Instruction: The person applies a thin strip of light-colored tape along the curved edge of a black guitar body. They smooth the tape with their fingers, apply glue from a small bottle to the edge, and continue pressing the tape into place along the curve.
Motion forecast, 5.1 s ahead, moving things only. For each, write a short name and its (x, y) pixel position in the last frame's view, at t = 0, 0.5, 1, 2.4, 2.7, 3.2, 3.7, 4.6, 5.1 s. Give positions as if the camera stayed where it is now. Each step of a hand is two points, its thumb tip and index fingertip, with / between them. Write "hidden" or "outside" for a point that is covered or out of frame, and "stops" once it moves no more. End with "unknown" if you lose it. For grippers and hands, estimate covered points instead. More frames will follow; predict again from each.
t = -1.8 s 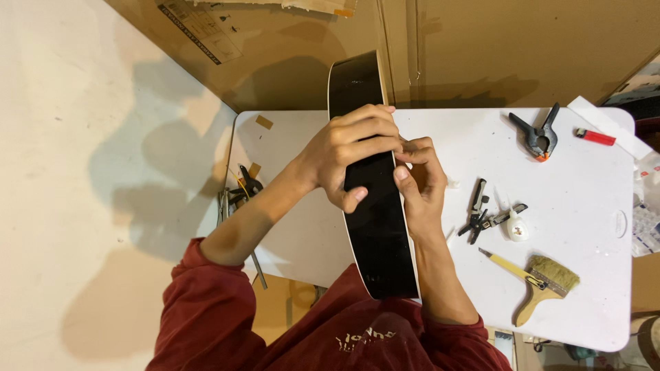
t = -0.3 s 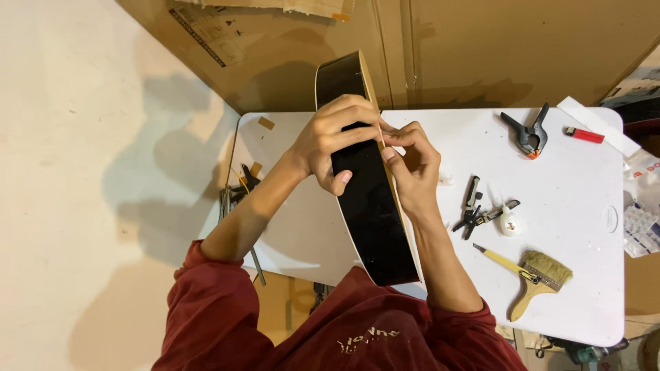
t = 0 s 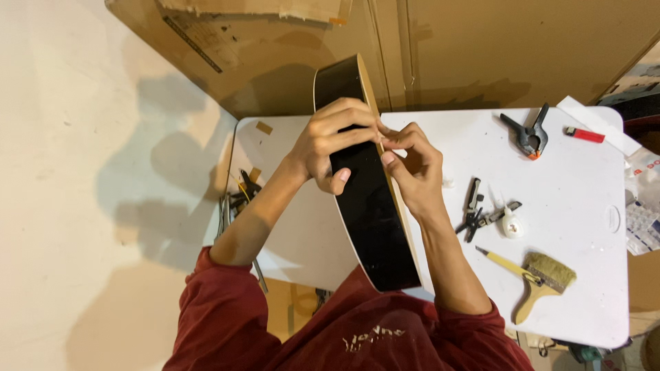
black guitar body with light wood face: (365, 175) (363, 171) (367, 178) (371, 178) (370, 174) (370, 173) (368, 169) (365, 158) (364, 162)
left hand: (352, 174)/(379, 143) (350, 162)/(377, 135) (351, 166)/(379, 136) (351, 178)/(383, 147) (355, 177)/(385, 145) (352, 180)/(386, 148) (356, 175)/(382, 144) (356, 170)/(361, 155) (359, 178)/(367, 146)

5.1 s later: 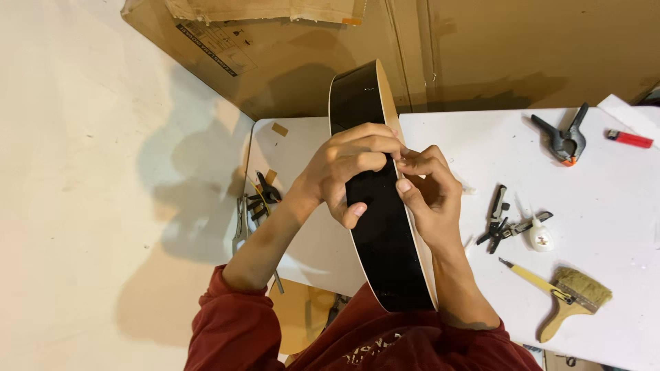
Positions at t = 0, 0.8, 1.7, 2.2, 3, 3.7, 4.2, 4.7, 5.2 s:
black guitar body with light wood face: (378, 188) (376, 204) (390, 188) (398, 181) (373, 175) (375, 173) (375, 173) (377, 175) (373, 171)
left hand: (371, 210)/(380, 174) (376, 194)/(389, 156) (401, 209)/(419, 187) (415, 196)/(421, 164) (384, 189)/(394, 168) (381, 203)/(391, 164) (384, 193)/(394, 164) (387, 205)/(397, 158) (378, 209)/(388, 167)
right hand: (399, 178)/(400, 168) (416, 219)/(402, 171) (429, 178)/(424, 159) (433, 172)/(427, 152) (409, 186)/(400, 165) (405, 184)/(404, 162) (404, 178)/(403, 156) (411, 178)/(406, 160) (400, 177)/(398, 156)

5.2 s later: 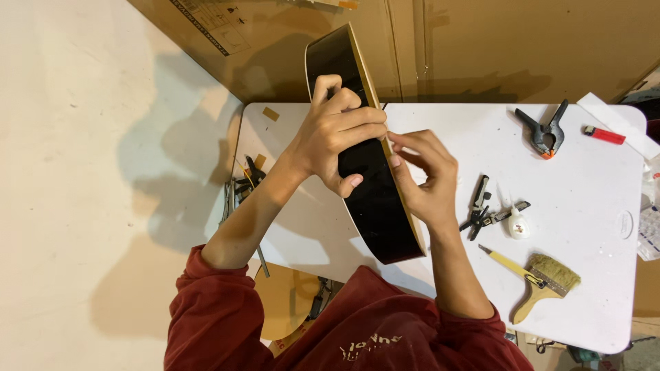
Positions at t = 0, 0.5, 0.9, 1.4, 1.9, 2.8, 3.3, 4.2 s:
black guitar body with light wood face: (364, 145) (363, 136) (356, 137) (350, 135) (348, 134) (357, 142) (351, 147) (353, 147)
left hand: (368, 179)/(379, 142) (356, 183)/(369, 144) (347, 186)/(361, 148) (344, 168)/(347, 149) (347, 172)/(362, 131) (356, 189)/(382, 141) (338, 196)/(360, 157) (342, 203)/(369, 157)
right hand: (390, 154)/(389, 133) (384, 155)/(383, 156) (387, 170)/(375, 161) (379, 170)/(369, 157) (387, 167)/(374, 149) (380, 142)/(384, 124) (364, 156)/(366, 146) (369, 157)/(370, 147)

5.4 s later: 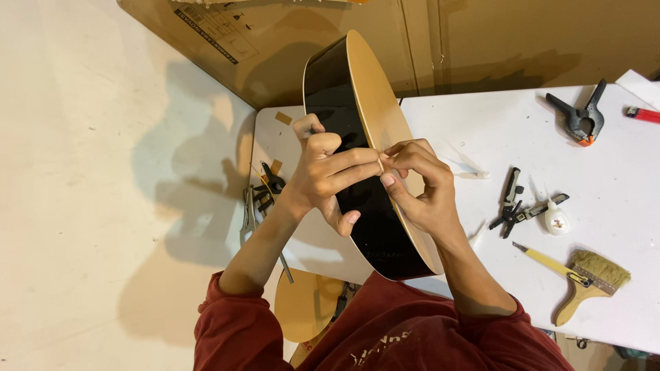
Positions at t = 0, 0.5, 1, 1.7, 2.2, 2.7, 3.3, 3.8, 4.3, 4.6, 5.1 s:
black guitar body with light wood face: (369, 158) (371, 155) (371, 154) (391, 156) (394, 164) (392, 181) (414, 198) (410, 209) (396, 209) (395, 212) (390, 199)
left hand: (361, 219)/(382, 173) (367, 218)/(386, 168) (380, 196)/(389, 178) (405, 204)/(422, 152) (408, 203)/(429, 155) (370, 226)/(360, 148) (396, 191)/(421, 168) (416, 213)/(430, 196) (406, 236)/(426, 201) (412, 270)/(422, 216) (406, 255)/(423, 205)
right hand: (381, 175)/(381, 164) (386, 172)/(386, 160) (389, 171)/(387, 158) (419, 164)/(418, 157) (417, 168)/(421, 157) (422, 237)/(429, 179) (447, 211)/(444, 170) (445, 218)/(443, 179) (435, 218)/(434, 188) (440, 210)/(435, 197) (434, 205)/(428, 195)

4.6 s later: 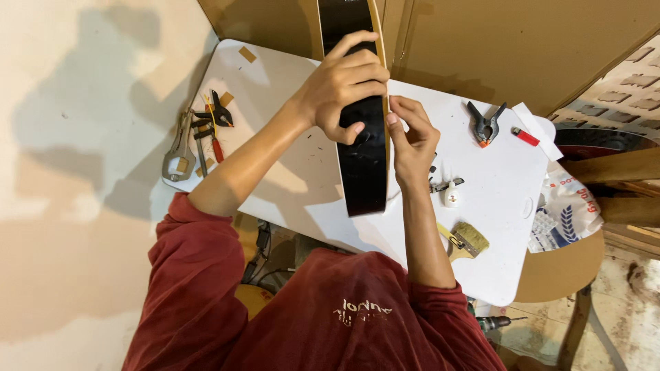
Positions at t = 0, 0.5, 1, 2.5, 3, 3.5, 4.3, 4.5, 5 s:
black guitar body with light wood face: (359, 97) (356, 90) (356, 88) (352, 138) (349, 132) (355, 130) (358, 140) (352, 137) (339, 129)
left hand: (367, 125)/(380, 99) (360, 128)/(382, 95) (357, 134)/(368, 105) (334, 151)/(326, 91) (348, 121)/(374, 111) (353, 125)/(381, 98) (366, 171)/(386, 124) (355, 169)/(374, 121) (336, 164)/(343, 114)
right hand: (390, 114)/(388, 103) (385, 112)/(382, 105) (381, 117)/(382, 105) (390, 162)/(390, 123) (374, 125)/(380, 98) (385, 110)/(383, 96) (389, 128)/(391, 122) (382, 130)/(384, 121) (366, 134)/(366, 131)

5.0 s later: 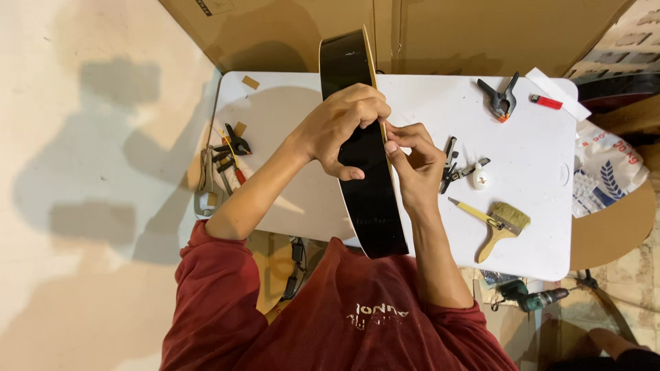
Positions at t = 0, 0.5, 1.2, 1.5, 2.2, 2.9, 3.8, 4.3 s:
black guitar body with light wood face: (362, 143) (364, 141) (367, 136) (371, 136) (374, 138) (380, 148) (385, 155) (384, 153)
left hand: (367, 178)/(364, 129) (364, 173)/(357, 136) (365, 153)/(359, 115) (383, 143)/(388, 111) (390, 134)/(401, 127) (401, 133)/(407, 129) stops
right hand: (388, 141)/(387, 138) (391, 147)/(390, 142) (390, 142)/(391, 141) (400, 143)/(398, 142) (401, 145)/(399, 146) (404, 155)/(406, 147) (414, 165)/(411, 151) (410, 159)/(412, 148)

